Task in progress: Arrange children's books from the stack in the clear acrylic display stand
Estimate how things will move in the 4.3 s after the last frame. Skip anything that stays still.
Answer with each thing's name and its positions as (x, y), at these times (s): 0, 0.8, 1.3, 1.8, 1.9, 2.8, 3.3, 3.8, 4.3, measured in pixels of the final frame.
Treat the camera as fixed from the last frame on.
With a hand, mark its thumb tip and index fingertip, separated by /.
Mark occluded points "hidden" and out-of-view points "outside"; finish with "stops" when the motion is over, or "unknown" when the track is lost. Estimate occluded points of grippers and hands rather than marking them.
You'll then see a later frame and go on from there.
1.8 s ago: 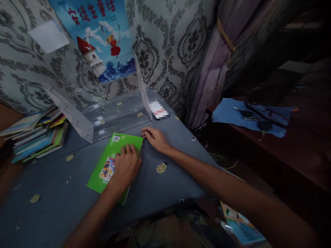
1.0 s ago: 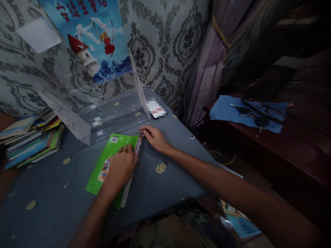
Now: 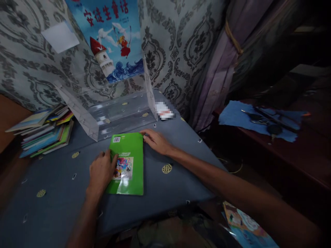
green children's book (西游记): (125, 163) (128, 155) (128, 155) (128, 155) (129, 156) (128, 157) (127, 159) (126, 160) (127, 155)
left hand: (116, 155)/(110, 152) (139, 169)/(136, 158) (142, 176)/(142, 163) (140, 174)/(140, 162) (129, 164)/(129, 154) (113, 155)/(112, 150) (113, 157)/(109, 151) (112, 158)/(108, 149) (111, 154)/(109, 144)
right hand: (144, 137)/(137, 134) (142, 139)/(137, 137) (143, 148)/(137, 146) (141, 150)/(137, 148) (141, 152)/(137, 149) (141, 154)/(135, 150) (140, 155)/(138, 140) (138, 153)/(138, 136) (139, 146)/(138, 142)

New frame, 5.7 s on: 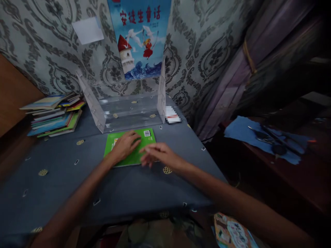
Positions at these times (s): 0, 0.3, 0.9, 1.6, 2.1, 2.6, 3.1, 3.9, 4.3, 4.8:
left hand: (141, 141)/(143, 139) (153, 170)/(154, 151) (153, 163)/(151, 151) (152, 156)/(150, 144) (110, 137)/(115, 135) (105, 137)/(109, 131) (105, 137)/(109, 132) stops
right hand: (144, 148)/(139, 152) (152, 132)/(147, 125) (160, 147)/(153, 141) (158, 148)/(152, 146) (138, 155)/(132, 153) (110, 147)/(105, 145) (109, 166)/(102, 157) (107, 159)/(107, 161) (115, 162)/(110, 161) (134, 161)/(128, 158)

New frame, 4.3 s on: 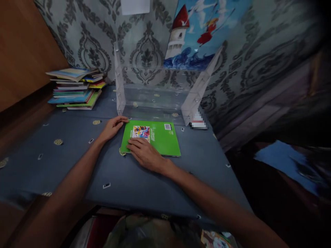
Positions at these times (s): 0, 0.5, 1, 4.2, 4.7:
left hand: (124, 123)/(127, 120) (125, 123)/(128, 120) (154, 143)/(156, 138) (172, 126)/(172, 124) (158, 128)/(155, 123)
right hand: (130, 152)/(125, 149) (151, 156)/(145, 152) (179, 131)/(173, 128) (182, 128)/(173, 129) (179, 131)/(172, 131)

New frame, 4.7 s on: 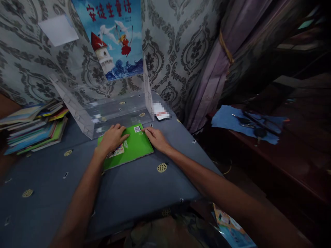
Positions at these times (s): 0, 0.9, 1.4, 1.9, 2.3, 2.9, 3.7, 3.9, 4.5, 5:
green children's book (西游记): (125, 146) (124, 149) (127, 164) (130, 155) (131, 153) stops
left hand: (127, 135)/(125, 131) (128, 135)/(121, 133) (124, 139)/(118, 140) unknown
right hand: (145, 130)/(140, 132) (151, 153)/(145, 149) (155, 148)/(148, 138) (146, 135)/(140, 131) stops

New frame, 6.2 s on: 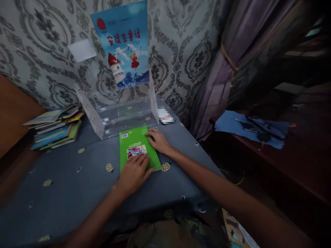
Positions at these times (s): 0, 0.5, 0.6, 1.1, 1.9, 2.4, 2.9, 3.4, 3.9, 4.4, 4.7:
green children's book (西游记): (138, 150) (137, 152) (137, 152) (136, 154) (135, 146) (132, 126) (139, 150) (140, 152) stops
left hand: (151, 167)/(149, 158) (128, 147)/(124, 139) unknown
right hand: (149, 138)/(143, 135) (147, 145)/(141, 141) (147, 145)/(141, 141) (145, 146)/(141, 140) (146, 139)/(146, 133) (144, 128)/(144, 119) (148, 149)/(144, 142) (150, 150)/(141, 147) (148, 144)/(140, 143) (146, 133)/(140, 132) (147, 132)/(141, 132)

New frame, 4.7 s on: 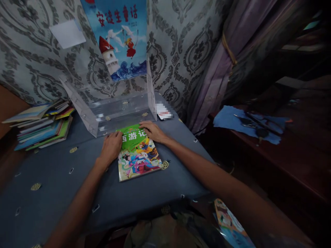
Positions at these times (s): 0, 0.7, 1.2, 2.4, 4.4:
green children's book (西游记): (136, 152) (136, 149) (136, 149) (139, 150) (124, 114)
left hand: (122, 137)/(125, 136) (161, 172)/(161, 156) (159, 166)/(160, 155) (121, 135)/(121, 136) (91, 99)/(104, 97)
right hand: (144, 129)/(138, 128) (145, 128)/(138, 128) (150, 135)/(143, 133) (144, 144)/(143, 132) (132, 96)/(134, 103)

